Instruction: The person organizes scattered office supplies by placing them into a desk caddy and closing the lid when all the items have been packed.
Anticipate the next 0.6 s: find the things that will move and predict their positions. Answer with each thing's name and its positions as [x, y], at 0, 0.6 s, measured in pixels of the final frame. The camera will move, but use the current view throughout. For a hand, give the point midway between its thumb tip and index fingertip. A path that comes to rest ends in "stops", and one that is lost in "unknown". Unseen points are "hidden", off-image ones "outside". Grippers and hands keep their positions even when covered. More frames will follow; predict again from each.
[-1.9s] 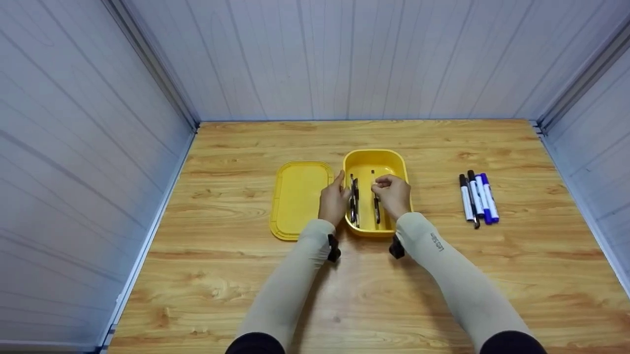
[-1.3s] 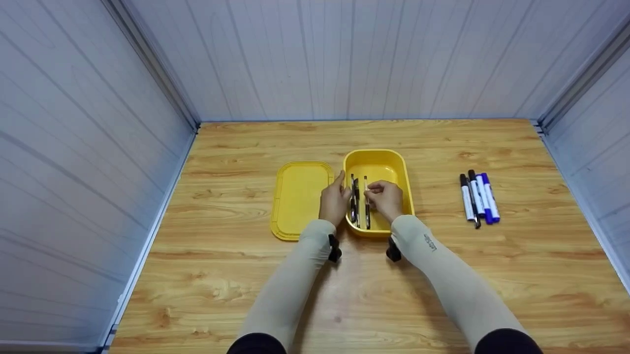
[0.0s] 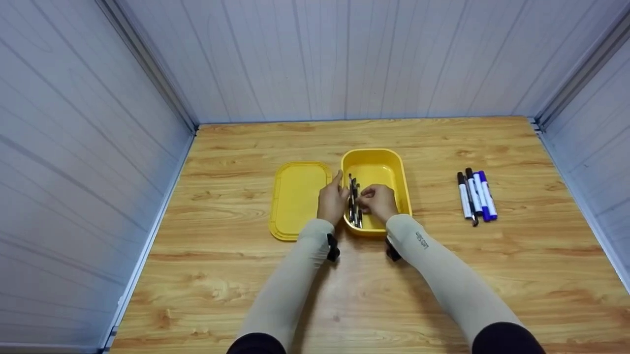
right hand: [355, 196] [362, 178]

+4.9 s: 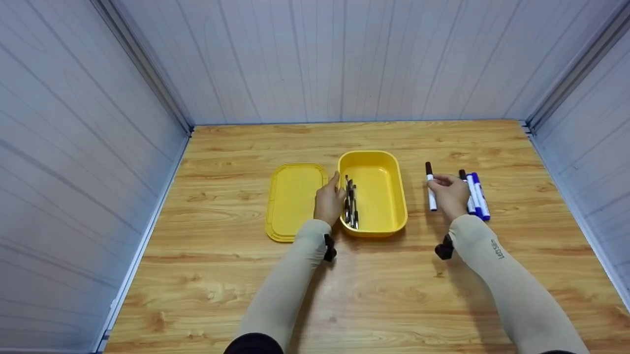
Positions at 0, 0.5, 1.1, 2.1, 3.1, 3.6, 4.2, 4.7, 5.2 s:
white marker with black cap: [431, 187] [420, 188] [408, 190] [392, 190] [369, 196] [364, 200] [361, 203] stops
right hand: [426, 178] [416, 179] [403, 181] [388, 181] [365, 187] [362, 191] [357, 195] stops

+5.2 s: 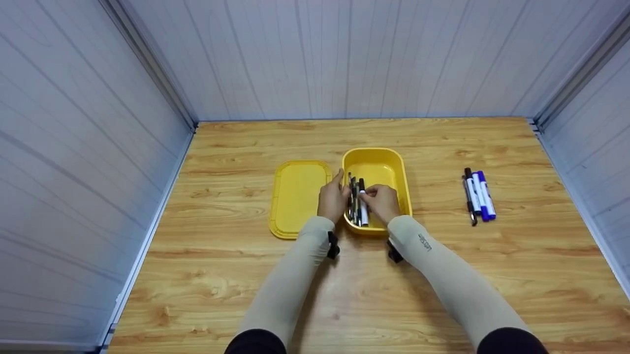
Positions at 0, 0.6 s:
right hand: [358, 192] [369, 171]

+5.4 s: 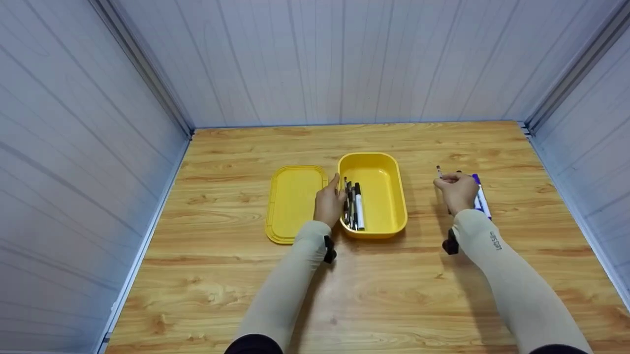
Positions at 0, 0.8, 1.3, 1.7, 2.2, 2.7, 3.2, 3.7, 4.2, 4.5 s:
clear pen with black grip: [444, 191] [431, 188] [428, 187] [423, 187] [413, 187] [404, 189] [396, 192] [381, 194] [373, 197] [370, 202]
right hand: [434, 178] [423, 176] [420, 174] [414, 174] [406, 175] [397, 178] [389, 180] [375, 182] [367, 186] [364, 190]

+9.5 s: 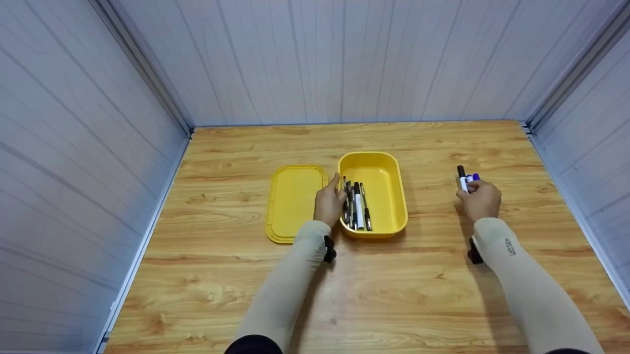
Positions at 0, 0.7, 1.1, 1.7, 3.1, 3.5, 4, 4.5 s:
white marker with black cap and black end: [466, 190] [469, 190] [466, 193] [464, 194] [440, 191] [431, 190] [421, 190] [407, 192]
right hand: [460, 186] [466, 185] [462, 188] [459, 188] [437, 185] [428, 185] [417, 184] [404, 184]

